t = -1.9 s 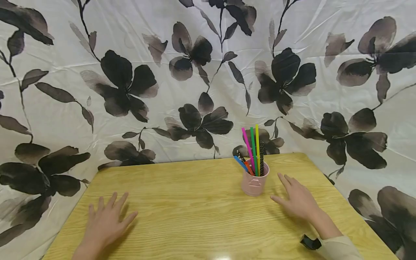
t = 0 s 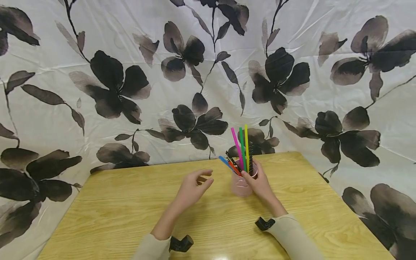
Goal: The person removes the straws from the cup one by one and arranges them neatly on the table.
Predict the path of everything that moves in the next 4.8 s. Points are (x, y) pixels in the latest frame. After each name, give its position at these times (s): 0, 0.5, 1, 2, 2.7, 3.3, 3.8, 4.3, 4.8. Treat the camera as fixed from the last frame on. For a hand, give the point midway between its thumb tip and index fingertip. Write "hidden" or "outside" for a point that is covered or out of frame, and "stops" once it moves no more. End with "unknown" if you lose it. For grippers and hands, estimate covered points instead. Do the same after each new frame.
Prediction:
pink cup: (244, 182) (239, 182) (239, 182) (239, 181) (238, 180) (238, 180) (239, 178) stops
blue straw: (230, 167) (226, 168) (225, 165) (185, 135) (195, 164) (203, 181) (208, 184) stops
left hand: (207, 174) (216, 164) (214, 159) (172, 118) (187, 142) (197, 160) (200, 165) stops

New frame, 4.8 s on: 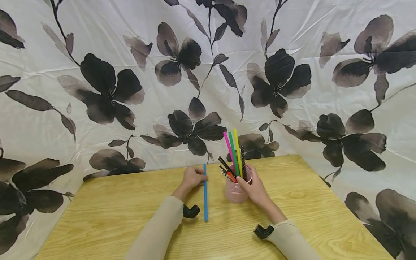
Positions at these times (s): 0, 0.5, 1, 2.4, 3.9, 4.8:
left hand: (201, 174) (202, 176) (202, 177) (201, 176) (225, 179) (227, 178)

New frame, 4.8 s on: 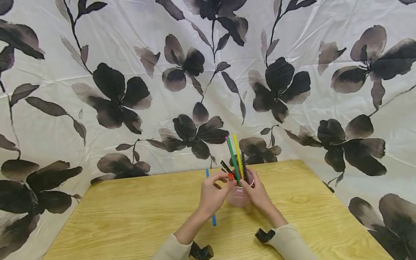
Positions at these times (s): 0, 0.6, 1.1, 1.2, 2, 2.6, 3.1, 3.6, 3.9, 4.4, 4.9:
red straw: (232, 178) (217, 166) (199, 152) (196, 152) (185, 179) (190, 194) (195, 199) (199, 197) stops
left hand: (227, 179) (200, 158) (179, 141) (177, 140) (176, 155) (184, 170) (189, 177) (193, 178) (193, 177) stops

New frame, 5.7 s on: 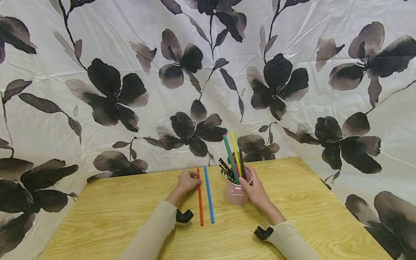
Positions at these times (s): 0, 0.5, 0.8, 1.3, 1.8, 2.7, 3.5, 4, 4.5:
green straw: (232, 162) (232, 162) (232, 162) (232, 162) (232, 162) (226, 157) (179, 116) (170, 138) (172, 165)
left hand: (195, 177) (195, 177) (195, 172) (207, 153) (217, 145) (212, 136) (164, 94) (160, 111) (168, 138)

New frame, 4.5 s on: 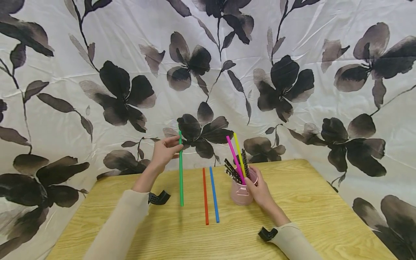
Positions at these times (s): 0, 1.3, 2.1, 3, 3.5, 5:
green straw: (181, 168) (191, 198) (196, 202) (198, 202) stops
left hand: (176, 141) (188, 172) (191, 178) (193, 179) (194, 179) (197, 163)

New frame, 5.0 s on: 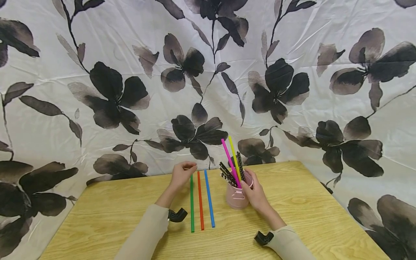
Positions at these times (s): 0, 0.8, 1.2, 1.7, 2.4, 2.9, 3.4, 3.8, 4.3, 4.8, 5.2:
pink straw: (231, 163) (231, 163) (232, 165) (226, 160) (196, 133) (174, 152) (172, 177) (175, 189) (179, 198) (182, 201) (183, 202)
left hand: (191, 165) (220, 152) (221, 151) (213, 140) (177, 116) (156, 129) (162, 151) (168, 164) (175, 174) (178, 178) (179, 178)

